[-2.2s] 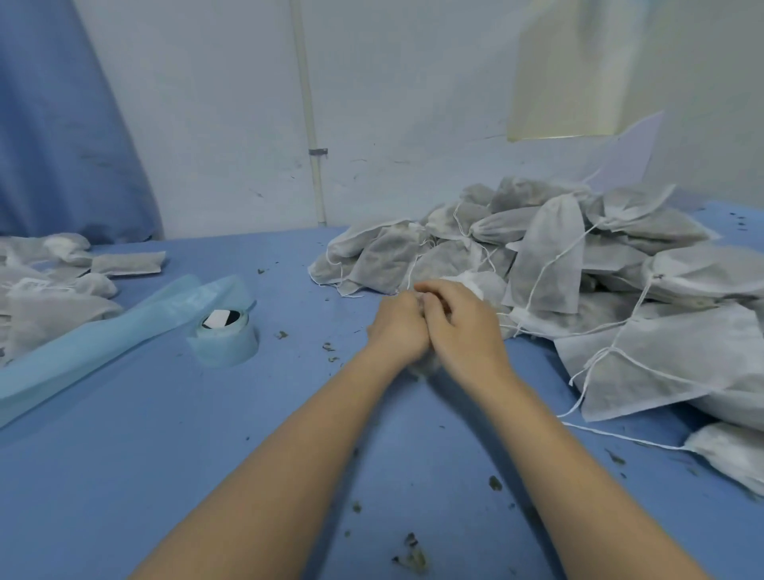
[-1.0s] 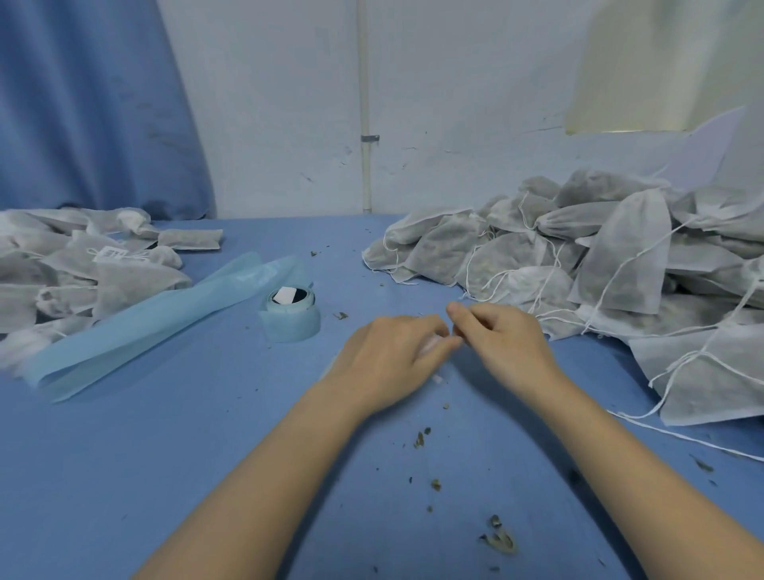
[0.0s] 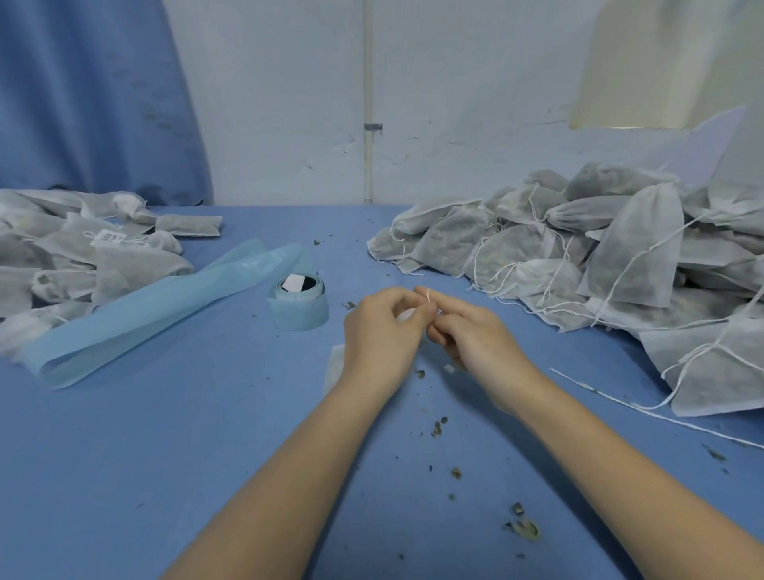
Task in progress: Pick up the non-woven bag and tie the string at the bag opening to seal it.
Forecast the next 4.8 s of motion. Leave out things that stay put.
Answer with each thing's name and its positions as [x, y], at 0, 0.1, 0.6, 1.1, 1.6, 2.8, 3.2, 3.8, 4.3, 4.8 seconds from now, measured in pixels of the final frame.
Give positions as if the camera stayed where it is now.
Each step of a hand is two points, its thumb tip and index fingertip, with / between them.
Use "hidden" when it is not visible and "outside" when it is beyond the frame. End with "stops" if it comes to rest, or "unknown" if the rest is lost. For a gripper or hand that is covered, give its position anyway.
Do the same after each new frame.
white non-woven drawstring bag: [352, 359] [346, 366] [339, 364] [345, 359] [343, 371] [344, 367] [464, 410] [469, 343] [439, 321] [274, 265]
left hand: [431, 297]/[433, 308] [420, 299]/[426, 309] [403, 289]/[414, 297] [440, 300]/[446, 317] [419, 304]/[425, 316] [444, 291]/[453, 301] [403, 267]/[411, 274] [462, 328]/[472, 333] [439, 303]/[449, 313] [255, 265]/[257, 274]
right hand: [435, 318]/[407, 289] [432, 318]/[403, 305] [424, 304]/[432, 304] [435, 305]/[443, 324] [433, 316]/[431, 319] [446, 295]/[440, 308] [436, 286]/[438, 293] [497, 264]/[509, 285] [438, 301]/[443, 302] [338, 308]/[343, 283]

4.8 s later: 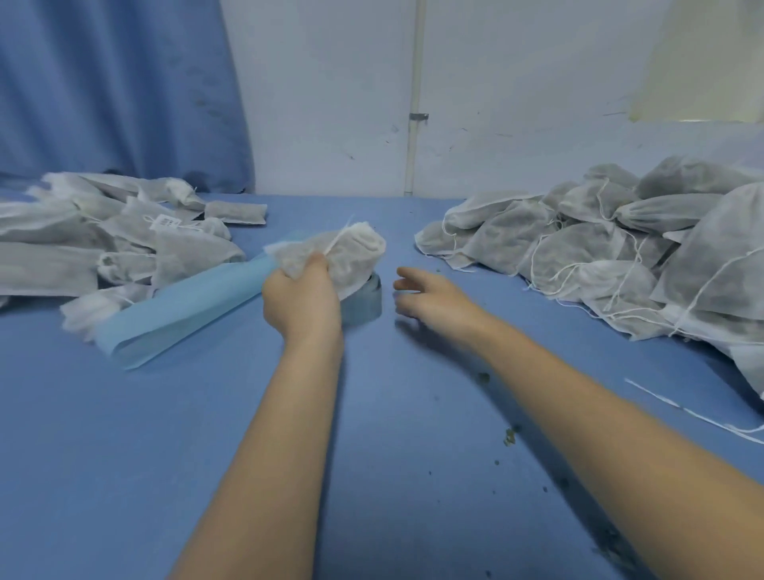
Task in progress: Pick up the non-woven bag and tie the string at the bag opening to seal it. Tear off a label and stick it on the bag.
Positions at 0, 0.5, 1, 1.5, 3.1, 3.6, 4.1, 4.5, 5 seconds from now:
white non-woven drawstring bag: [335, 256] [312, 263] [315, 261] [311, 265] [428, 272] [332, 222] hidden hidden hidden
white non-woven drawstring bag: [720, 251] [720, 251] [720, 251] [720, 251] [720, 251] [720, 251] [720, 251] [720, 251] [720, 234]
light blue label roll: [362, 299] [351, 287] [353, 290] [350, 290] hidden hidden [349, 290] stops
small white printed label: hidden hidden hidden hidden [434, 270] [329, 206] hidden hidden hidden
left hand: [316, 255]/[319, 265] [299, 272]/[299, 271] [303, 267]/[305, 259] [301, 269]/[305, 263] [444, 292]/[434, 267] [344, 206]/[351, 219] [409, 213]/[413, 235] [533, 294]/[539, 317] [685, 250]/[696, 270]
right hand: [393, 302]/[396, 277] [321, 304]/[369, 283] [359, 301]/[376, 280] [358, 292]/[370, 292] [420, 234]/[424, 237] [329, 206]/[347, 211] [372, 226]/[343, 234] [549, 279]/[537, 278] [719, 264]/[702, 241]

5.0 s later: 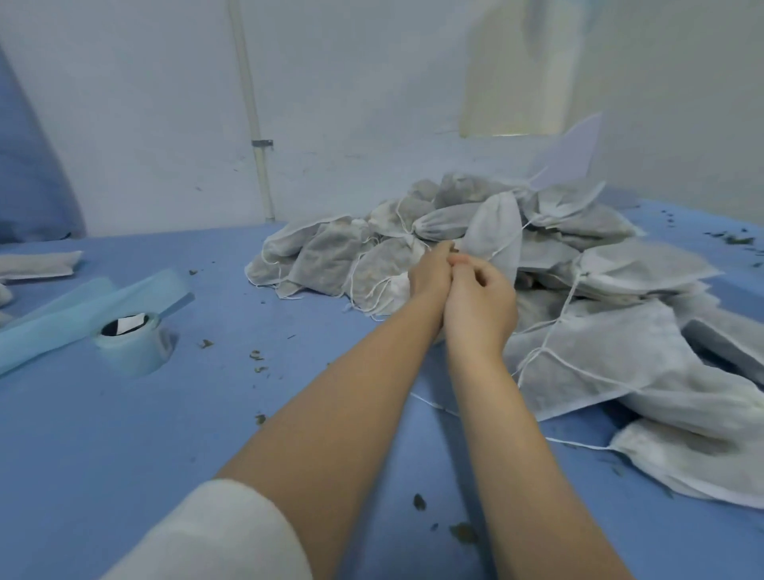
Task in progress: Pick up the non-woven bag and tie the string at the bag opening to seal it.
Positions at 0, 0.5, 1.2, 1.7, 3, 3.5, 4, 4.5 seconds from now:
white non-woven drawstring bag: [492, 237] [400, 268] [266, 371] [265, 365] [241, 418] [191, 417] [237, 423] [145, 410]
left hand: [454, 256]/[468, 273] [380, 266]/[378, 258] [280, 368]/[280, 305] [261, 367]/[261, 300] [249, 329]/[257, 341] [258, 333]/[261, 345] [239, 334]/[241, 348] [240, 336]/[243, 348]
right hand: [460, 269]/[444, 251] [393, 267]/[387, 247] [276, 321]/[302, 376] [267, 354]/[265, 365] [302, 331]/[287, 322] [270, 352]/[228, 313] [254, 342]/[251, 361] [247, 338]/[248, 360]

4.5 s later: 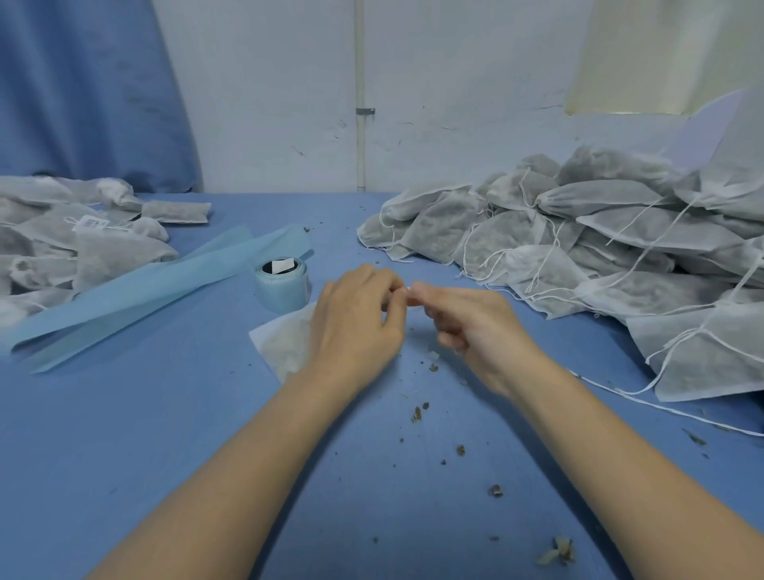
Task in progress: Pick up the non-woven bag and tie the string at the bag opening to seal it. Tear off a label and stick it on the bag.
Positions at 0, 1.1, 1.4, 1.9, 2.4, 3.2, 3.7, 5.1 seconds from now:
white non-woven drawstring bag: [296, 341] [308, 360] [310, 364] [432, 389] [454, 335] [347, 279] [218, 254] [256, 263]
left hand: [399, 283]/[398, 294] [402, 275]/[400, 293] [418, 269]/[425, 282] [383, 248]/[388, 248] [452, 317]/[463, 318] [353, 272]/[354, 268] [216, 259]/[215, 252] [242, 257]/[237, 259]
right hand: [412, 285]/[407, 305] [417, 285]/[413, 295] [419, 277]/[413, 284] [415, 265]/[420, 271] [494, 244]/[496, 252] [387, 252]/[392, 252] [265, 290]/[290, 255] [276, 303]/[294, 300]

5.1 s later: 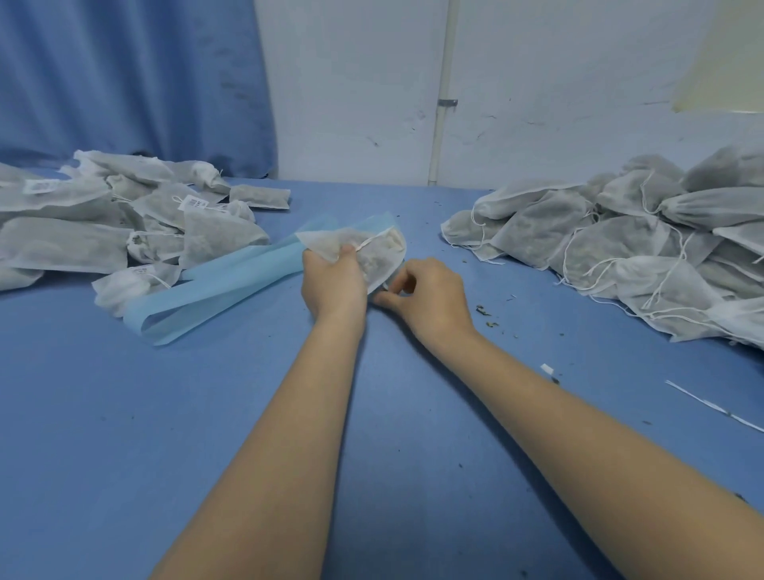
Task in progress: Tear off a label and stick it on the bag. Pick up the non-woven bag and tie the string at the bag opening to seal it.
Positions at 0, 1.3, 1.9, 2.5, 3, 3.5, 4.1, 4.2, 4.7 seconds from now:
white non-woven drawstring bag: [361, 254] [462, 256] [458, 255] [466, 265] [366, 159] [107, 170] hidden hidden hidden
white non-woven drawstring bag: [744, 239] [744, 239] [744, 239] [744, 239] [744, 239] [744, 239] [744, 239] [744, 239] [733, 250]
small white printed label: [386, 288] [455, 248] [445, 242] [458, 264] [361, 158] hidden hidden hidden hidden
left hand: [342, 246]/[335, 248] [455, 262]/[454, 236] [457, 235]/[453, 234] [463, 240]/[445, 241] [400, 191]/[420, 206] [444, 214]/[461, 230] [697, 283]/[719, 274] [739, 264]/[763, 261] [729, 235]/[719, 227]
right hand: [371, 296]/[392, 295] [441, 248]/[462, 221] [453, 251]/[469, 221] [459, 241]/[463, 240] [399, 187]/[407, 173] [414, 205]/[397, 193] [763, 247]/[747, 224] outside outside

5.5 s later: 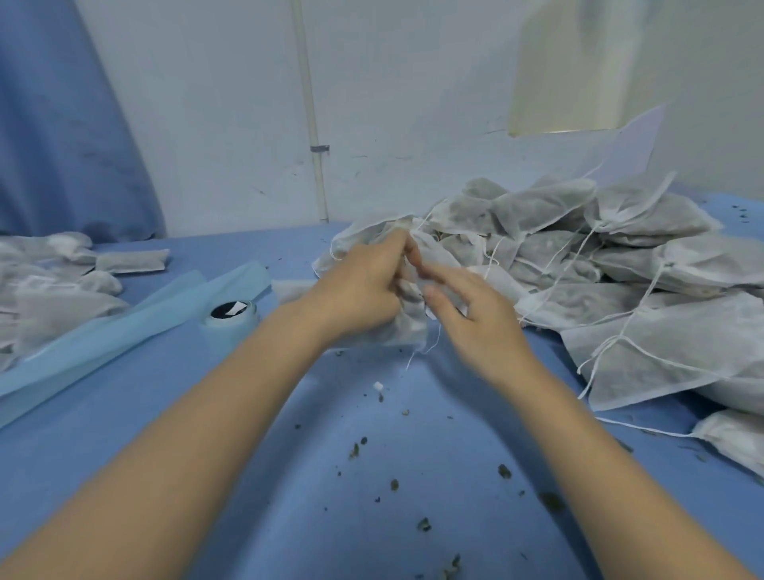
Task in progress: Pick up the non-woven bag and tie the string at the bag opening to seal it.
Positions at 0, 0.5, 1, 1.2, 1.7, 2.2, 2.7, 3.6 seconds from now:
white non-woven drawstring bag: [364, 313] [354, 340] [332, 351] [350, 359] [332, 367] [316, 372] [323, 394] [363, 392]
left hand: [395, 285]/[417, 262] [357, 278]/[373, 266] [383, 278]/[385, 290] [397, 295]/[404, 311] [398, 283]/[396, 297] [365, 295]/[377, 315] [388, 301]/[387, 311] [388, 297]/[385, 299]
right hand: [424, 287]/[411, 265] [396, 322]/[396, 346] [415, 293]/[419, 298] [410, 284]/[414, 289] [445, 258]/[449, 263] [435, 284]/[443, 306] [383, 286]/[388, 334] [407, 303]/[386, 276]

